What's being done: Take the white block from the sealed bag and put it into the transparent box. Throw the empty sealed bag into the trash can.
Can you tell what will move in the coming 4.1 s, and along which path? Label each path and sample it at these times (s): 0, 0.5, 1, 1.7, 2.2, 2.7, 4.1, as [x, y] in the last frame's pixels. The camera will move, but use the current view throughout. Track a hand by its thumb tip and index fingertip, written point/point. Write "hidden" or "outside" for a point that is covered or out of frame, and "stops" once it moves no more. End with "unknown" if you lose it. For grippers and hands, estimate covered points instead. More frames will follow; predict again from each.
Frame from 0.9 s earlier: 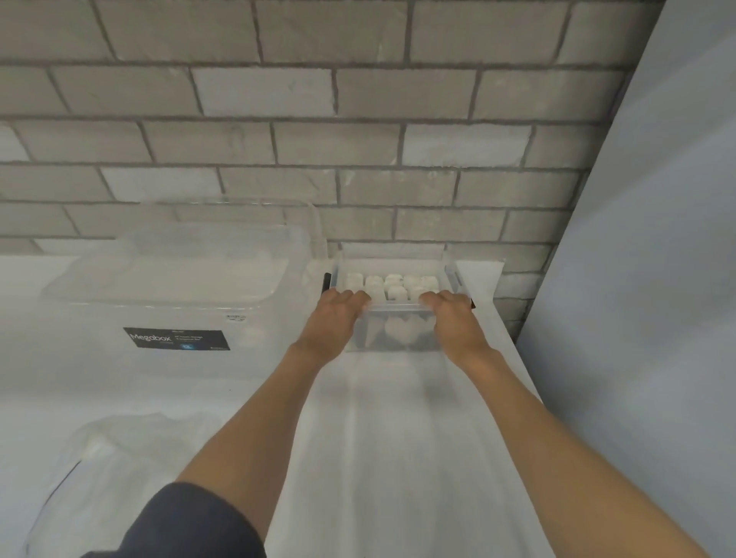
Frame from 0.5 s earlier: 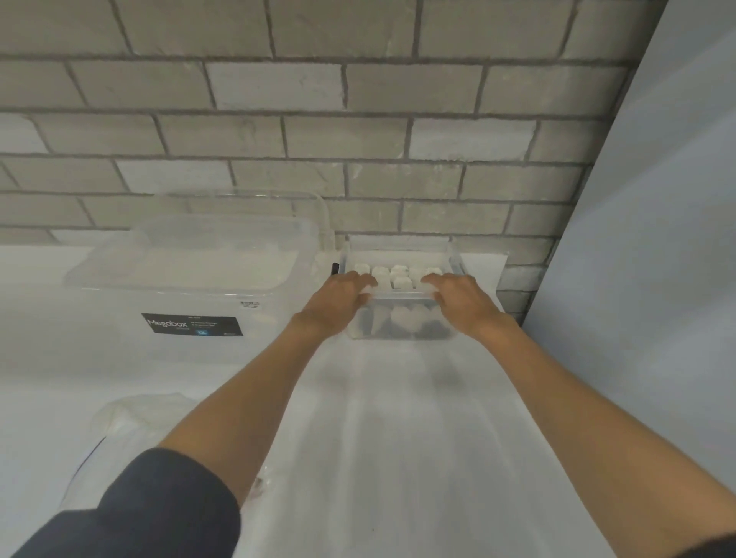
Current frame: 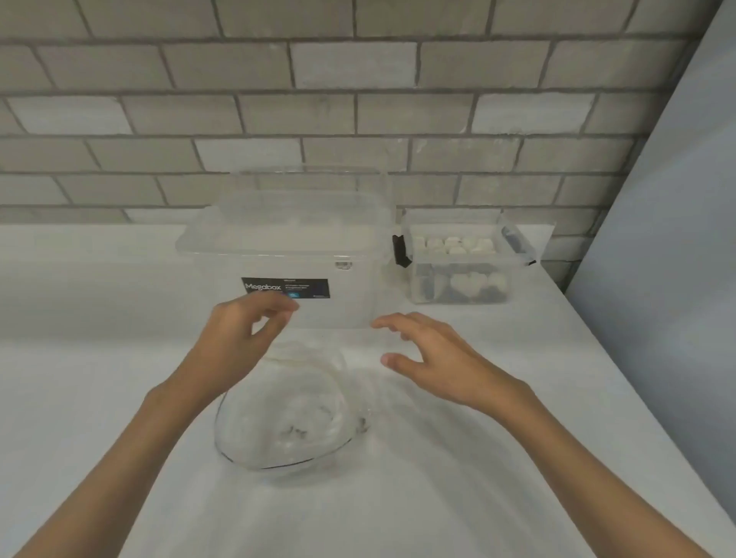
clear plastic zip bag: [287, 412] [251, 433] [390, 502] outside outside outside outside
left hand: [287, 314]/[297, 310] [266, 479]/[247, 368] [381, 473]/[385, 432] outside outside outside outside
right hand: [382, 355]/[370, 321] [242, 435]/[249, 392] [362, 511]/[411, 439] outside outside outside outside

